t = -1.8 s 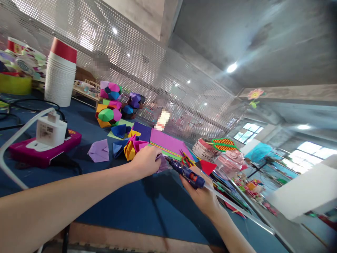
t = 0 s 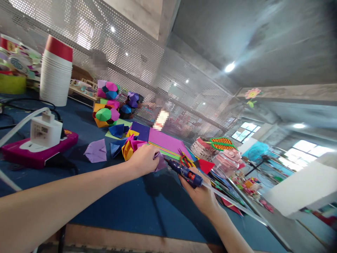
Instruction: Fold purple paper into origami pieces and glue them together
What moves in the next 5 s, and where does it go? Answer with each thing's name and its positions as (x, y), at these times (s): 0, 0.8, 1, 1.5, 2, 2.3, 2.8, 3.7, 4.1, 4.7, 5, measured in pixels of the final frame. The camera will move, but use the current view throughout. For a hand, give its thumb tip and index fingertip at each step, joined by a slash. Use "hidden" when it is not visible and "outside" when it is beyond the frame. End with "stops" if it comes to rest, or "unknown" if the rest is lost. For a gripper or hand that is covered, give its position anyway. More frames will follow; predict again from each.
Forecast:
dark blue hot glue gun: (184, 172) (200, 170) (199, 171) (203, 172) stops
light purple origami piece: (161, 162) (160, 163) (160, 163) (162, 166) (161, 165) (163, 167) (163, 171) (160, 174) (161, 174) (160, 172) (162, 167)
left hand: (155, 157)/(154, 162) (158, 157)/(153, 160) (158, 157)/(154, 161) (159, 160)/(158, 165) (160, 161)/(159, 164) (163, 164)/(164, 167) (163, 168)/(166, 171) (157, 168)/(161, 171) (158, 169)/(159, 172) (157, 166)/(156, 169) (161, 160)/(159, 165)
right hand: (181, 176)/(183, 177) (194, 172)/(193, 174) (193, 174)/(192, 173) (216, 195)/(218, 201) (169, 154)/(167, 157) (172, 163)/(168, 167) (172, 168)/(168, 170) (163, 172)/(165, 172) (164, 170)/(164, 172) (166, 166)/(164, 170) (166, 161)/(166, 168)

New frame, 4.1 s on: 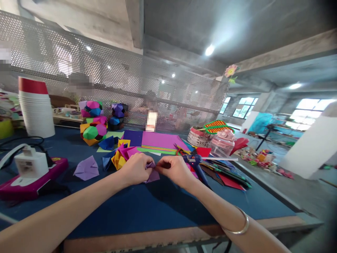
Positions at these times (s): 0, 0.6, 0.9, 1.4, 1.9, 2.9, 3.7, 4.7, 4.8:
light purple origami piece: (153, 173) (152, 171) (153, 166) (154, 170) (154, 172) (151, 161) stops
left hand: (149, 169)/(152, 172) (148, 166)/(149, 170) (150, 160)/(150, 165) (151, 163)/(153, 166) (151, 164)/(153, 166) (147, 155)/(149, 154) (154, 160)/(156, 160) stops
right hand: (155, 169)/(156, 171) (156, 164)/(155, 168) (155, 160)/(157, 166) (159, 164)/(160, 167) (160, 165)/(159, 167) (152, 166)/(153, 161) (159, 162)/(157, 159) (168, 159)/(165, 159) (177, 172)/(174, 169)

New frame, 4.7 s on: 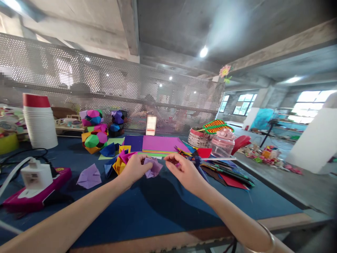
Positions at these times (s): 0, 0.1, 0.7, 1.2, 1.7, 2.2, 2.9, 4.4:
dark blue hot glue gun: (194, 160) (194, 160) (192, 161) (179, 152) (171, 164) (171, 167) (171, 167) (195, 164)
left hand: (151, 164)/(154, 164) (152, 164)/(154, 164) (150, 164)/(152, 164) (148, 163)/(150, 164) (147, 164)/(146, 168) (147, 166)/(149, 168) stops
right hand: (167, 163)/(164, 162) (176, 174)/(173, 172) (187, 169)/(188, 165) (174, 158)/(173, 156) (170, 168)/(174, 170) (169, 170)/(173, 172) (170, 170)/(174, 173) (204, 180)/(209, 181)

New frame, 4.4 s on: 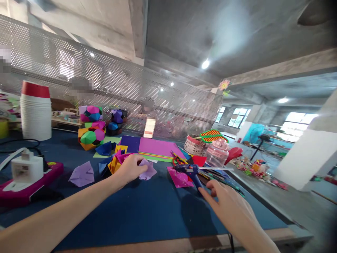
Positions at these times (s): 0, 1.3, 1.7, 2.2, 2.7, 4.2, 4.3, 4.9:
light purple origami piece: (148, 169) (148, 179) (148, 179) (148, 180) (150, 180) (151, 185) (151, 186) (150, 183)
left hand: (145, 168)/(146, 170) (148, 174)/(152, 175) (147, 173)/(149, 177) (147, 175)/(151, 177) (148, 173)/(151, 176) stops
right hand: (198, 187)/(202, 189) (152, 174)/(153, 176) (154, 173)/(155, 181) (155, 175)/(154, 178) (155, 174)/(155, 178) (157, 175)/(156, 178) (157, 176)/(157, 179) (155, 182)/(154, 179)

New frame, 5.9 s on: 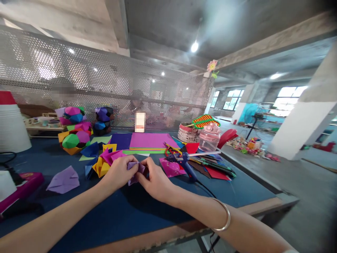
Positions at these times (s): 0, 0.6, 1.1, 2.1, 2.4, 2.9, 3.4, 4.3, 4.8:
dark blue hot glue gun: (182, 159) (182, 159) (182, 159) (182, 159) (182, 159) (182, 159) (182, 159) (187, 149) (167, 167)
light purple origami piece: (135, 172) (136, 176) (133, 169) (141, 166) (140, 172) (142, 173) (139, 166) (140, 168) (141, 170)
right hand: (138, 174)/(140, 168) (134, 183)/(138, 175) (142, 164)/(140, 162) (147, 163)/(145, 162) (144, 166)/(143, 165) (145, 162)/(145, 166) (178, 167)/(174, 168) (182, 155)/(185, 164) (166, 175)/(165, 171)

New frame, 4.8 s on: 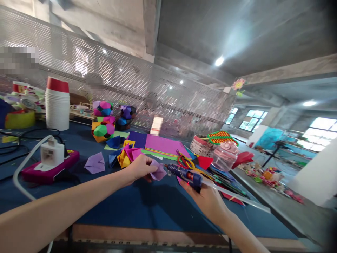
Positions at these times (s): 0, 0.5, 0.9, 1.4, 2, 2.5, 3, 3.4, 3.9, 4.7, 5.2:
dark blue hot glue gun: (185, 174) (179, 179) (178, 179) (179, 180) (181, 181) (201, 169) (199, 173) stops
left hand: (159, 170)/(159, 172) (159, 172)/(159, 175) (159, 172)/(159, 176) (157, 173)/(158, 176) (158, 171)/(157, 174) (158, 169)/(157, 172) (159, 171)/(157, 172) (159, 169)/(158, 171) (159, 169)/(158, 170) (157, 164)/(157, 166) (156, 167)/(156, 169)
right hand: (183, 181)/(182, 178) (178, 183)/(179, 180) (177, 184)/(178, 180) (178, 184)/(180, 180) (180, 186)/(182, 184) (197, 173)/(196, 174) (195, 177)/(194, 176) (210, 188)/(221, 197) (181, 179)/(179, 182) (161, 166)/(158, 163) (162, 164)/(162, 169)

